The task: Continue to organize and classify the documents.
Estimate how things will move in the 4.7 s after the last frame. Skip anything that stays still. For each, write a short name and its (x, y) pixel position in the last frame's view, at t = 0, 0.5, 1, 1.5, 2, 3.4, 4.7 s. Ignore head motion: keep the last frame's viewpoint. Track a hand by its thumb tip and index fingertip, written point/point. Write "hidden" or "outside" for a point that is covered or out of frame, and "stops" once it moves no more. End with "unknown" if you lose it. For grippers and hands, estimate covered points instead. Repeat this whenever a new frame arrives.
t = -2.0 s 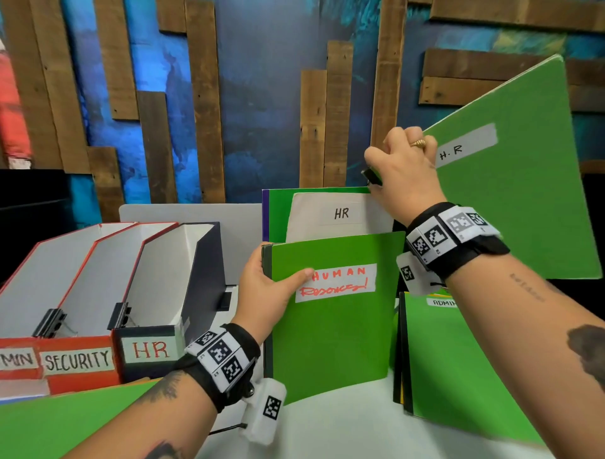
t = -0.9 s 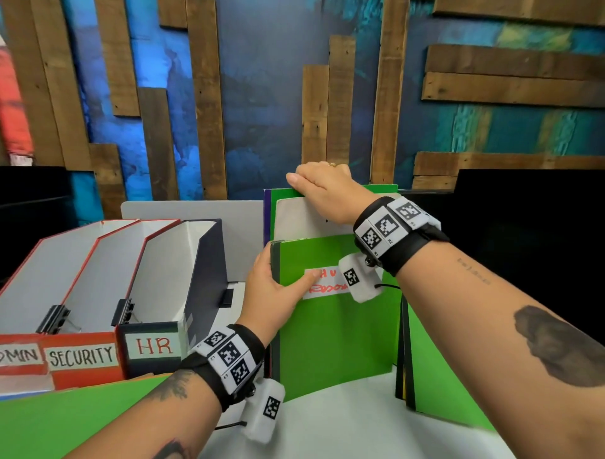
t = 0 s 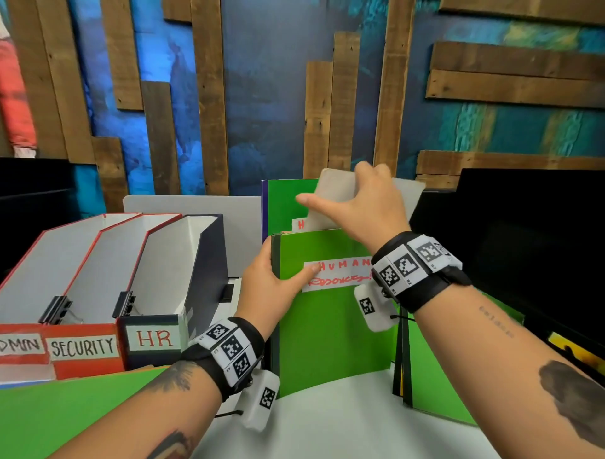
stack of green HR folders: (333, 303) (339, 305) (333, 309) (324, 304) (326, 308) (333, 304) (325, 283)
white folder labeled HR: (359, 203) (416, 160) (314, 217) (315, 214) (318, 222) (288, 223) (317, 211)
white orange-spined Human Resources booklets: hidden hidden hidden hidden (301, 323) (369, 206) (335, 308)
left hand: (319, 265)/(295, 237) (320, 274)/(311, 262) (326, 270)/(306, 248) (309, 286)/(292, 267) (306, 279)/(308, 260) (327, 292)/(314, 275) (324, 305)/(269, 254)
right hand: (303, 197)/(349, 189) (328, 210)/(348, 176) (276, 200)/(306, 193) (269, 261)/(306, 241) (309, 261)/(329, 240) (310, 190)/(379, 159) (285, 276)/(313, 241)

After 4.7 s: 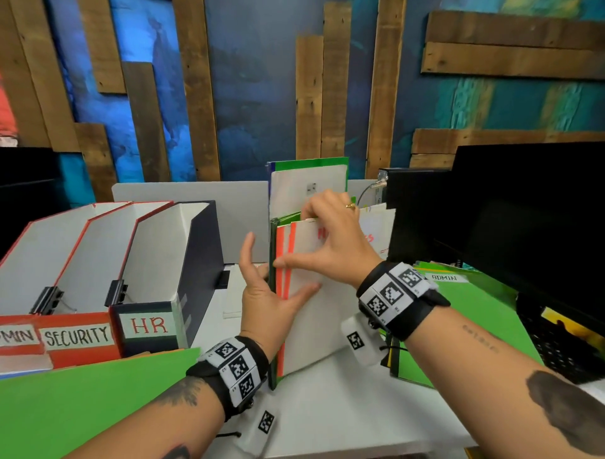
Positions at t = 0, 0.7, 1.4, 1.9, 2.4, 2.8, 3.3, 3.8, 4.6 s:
stack of green HR folders: (317, 265) (318, 273) (316, 277) (308, 282) (288, 280) (281, 281) (275, 282) (260, 278) (253, 275)
white folder labeled HR: (307, 192) (320, 195) (334, 200) (325, 202) (303, 196) (294, 196) (276, 192) (253, 191) (256, 186)
white orange-spined Human Resources booklets: (326, 289) (312, 297) (320, 306) (314, 317) (300, 324) (285, 324) (281, 326) (269, 322) (264, 315)
blue Human Resources folder: hidden hidden hidden hidden hidden hidden (276, 252) (263, 249) (276, 168)
left hand: (316, 287)/(259, 237) (301, 272)/(288, 253) (355, 308)/(313, 258) (311, 276)/(292, 260) (270, 270)/(251, 237) (271, 266)/(271, 236) (261, 272)/(276, 250) (301, 294)/(257, 236) (270, 280)/(264, 249)
right hand: (275, 259)/(303, 222) (342, 211)/(369, 224) (328, 199)/(288, 228) (316, 217)/(300, 239) (308, 217)/(291, 216) (294, 221)/(290, 227) (291, 219)/(290, 226) (257, 212)/(273, 228) (257, 195)/(275, 186)

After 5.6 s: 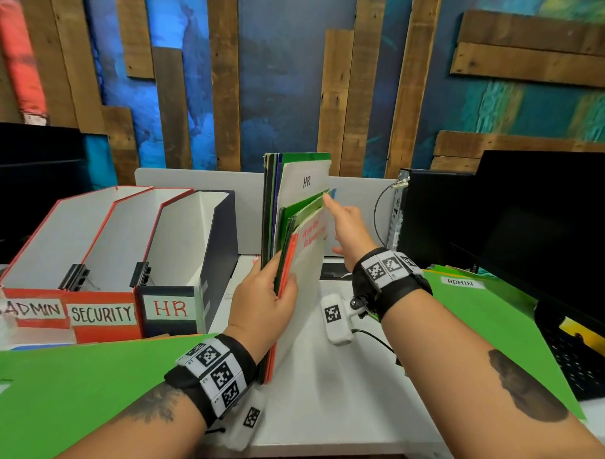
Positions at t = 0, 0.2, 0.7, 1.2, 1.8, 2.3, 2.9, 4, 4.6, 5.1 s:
stack of green HR folders: (295, 265) (301, 261) (291, 264) (286, 266) (321, 261) (321, 259) (318, 259) (317, 264) (331, 275) (324, 262)
white folder labeled HR: (303, 184) (313, 187) (282, 184) (266, 184) (326, 184) (315, 181) (313, 177) (287, 178) (310, 179) (327, 180)
white orange-spined Human Resources booklets: (298, 289) (303, 282) (305, 286) (304, 289) (328, 285) (331, 287) (327, 288) (326, 293) (340, 295) (331, 285)
blue Human Resources folder: (332, 203) (350, 222) (363, 243) (392, 210) (374, 170) (370, 164) (373, 91) (354, 103) (306, 130) (334, 206)
left hand: (292, 274)/(290, 248) (288, 272)/(288, 256) (276, 265)/(262, 249) (281, 277)/(236, 227) (310, 283)/(297, 224) (319, 261)/(304, 231) (325, 251)/(309, 229) (323, 254)/(310, 235) (332, 257)/(311, 238) (320, 262)/(288, 215)
right hand: (327, 199)/(333, 212) (348, 216)/(361, 218) (353, 232)/(363, 239) (433, 199)/(440, 202) (398, 187)/(399, 185) (391, 177)/(387, 160) (418, 92)/(425, 97) (426, 52)/(424, 86) (369, 54)/(379, 85) (371, 184)/(389, 208)

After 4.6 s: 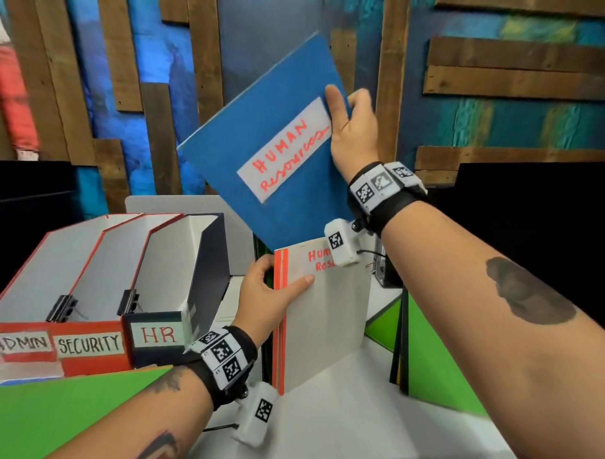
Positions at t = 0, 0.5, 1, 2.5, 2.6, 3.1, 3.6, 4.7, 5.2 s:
stack of green HR folders: (312, 293) (308, 280) (298, 284) (297, 291) (299, 291) (294, 274) (294, 268) (203, 180) (20, 171)
white folder labeled HR: (289, 201) (306, 201) (312, 204) (291, 221) (296, 216) (321, 213) (287, 203) (164, 99) outside
white orange-spined Human Resources booklets: (321, 312) (315, 303) (307, 321) (320, 324) (317, 324) (292, 302) (296, 296) (226, 209) (71, 187)
blue Human Resources folder: (282, 156) (314, 226) hidden hidden hidden (306, 240) (296, 227) (274, 152) (114, 120)
left hand: (312, 275)/(291, 257) (301, 281)/(268, 236) (328, 269)/(316, 245) (278, 257)/(290, 264) (289, 259)/(294, 267) (286, 288)/(285, 272) (272, 253)/(247, 248) (191, 213)/(186, 210) (79, 227)/(65, 226)
right hand: (333, 87)/(346, 113) (349, 202)/(371, 223) (300, 225)/(293, 237) (330, 229)/(323, 251) (320, 229)/(311, 253) (329, 220)/(340, 219) (349, 222)/(349, 229) (270, 221)/(283, 236) (146, 239)/(148, 237)

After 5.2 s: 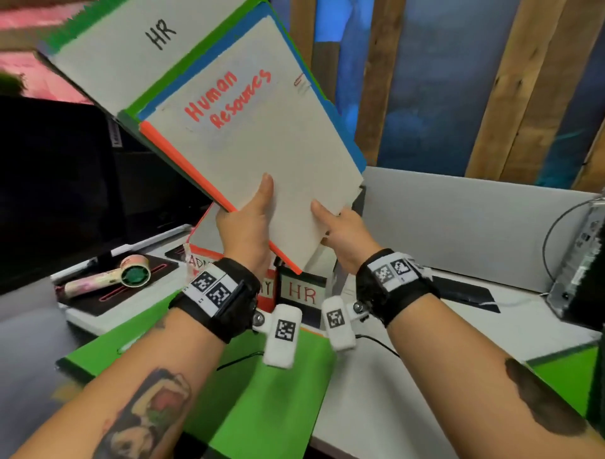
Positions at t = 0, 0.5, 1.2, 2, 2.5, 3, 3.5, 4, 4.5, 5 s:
stack of green HR folders: (232, 123) (202, 121) (265, 175) (303, 199) (301, 209) stops
white folder labeled HR: (161, 43) (130, 60) (224, 122) (293, 163) (290, 166) (297, 164) stops
white orange-spined Human Resources booklets: (265, 142) (236, 148) (280, 188) (317, 221) (312, 223) stops
blue Human Resources folder: (307, 76) (195, 57) (247, 133) (301, 184) stops
white Human Resources folders: (394, 280) (394, 280) (394, 280) (394, 280) (394, 280) (394, 280) (394, 280) (395, 280) (411, 293) (453, 245)
left hand: (271, 181)/(258, 177) (241, 174)/(225, 183) (283, 197)/(278, 205) (304, 212)/(298, 211) (304, 245)/(292, 240) (370, 251)/(363, 236) (359, 263)/(348, 231) (348, 269)/(348, 234) (366, 264)/(358, 240) (400, 249)/(373, 239)
right hand: (314, 201)/(313, 199) (286, 277)/(296, 272) (294, 276)/(297, 277) (299, 278)/(299, 276) (302, 285)/(292, 262) (431, 300)/(454, 309) (414, 297)/(429, 304) (414, 306)/(416, 306) (441, 311)/(441, 307) (496, 288)/(489, 294)

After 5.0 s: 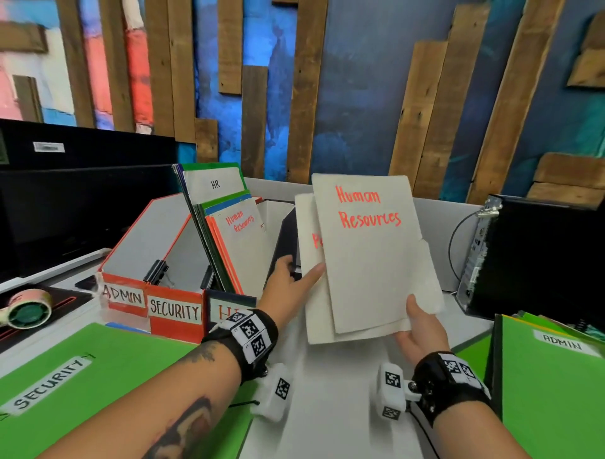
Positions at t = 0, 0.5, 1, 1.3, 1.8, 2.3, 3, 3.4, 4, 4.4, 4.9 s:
stack of green HR folders: (229, 227) (229, 227) (223, 226) (219, 226) (222, 212) (222, 212) (222, 212) (222, 212) (226, 218) stops
white orange-spined Human Resources booklets: (244, 246) (244, 246) (235, 252) (229, 255) (249, 259) (266, 250) (267, 254) (260, 242) (247, 233) (240, 239) (235, 230)
white Human Resources folders: (369, 257) (330, 250) (227, 124) (146, 98) (159, 83) (218, 128) (246, 237) (232, 241) (214, 234) hidden hidden
left hand: (321, 264)/(299, 255) (291, 227)/(288, 230) (203, 171)/(186, 143) (142, 152)/(111, 120) (151, 143)/(118, 115) (204, 178)/(185, 157) (234, 226)/(228, 227) (221, 246)/(212, 262) (222, 283)/(220, 279) (215, 265)/(217, 282) (282, 241)/(275, 251)
right hand: (408, 293)/(404, 299) (375, 289)/(378, 273) (271, 256)/(285, 227) (222, 237)/(207, 214) (228, 225)/(228, 213) (261, 234)/(262, 216) (258, 236)/(259, 218) (242, 239)/(244, 201) (235, 271)/(242, 253) (237, 283)/(239, 256) (251, 294)/(247, 286)

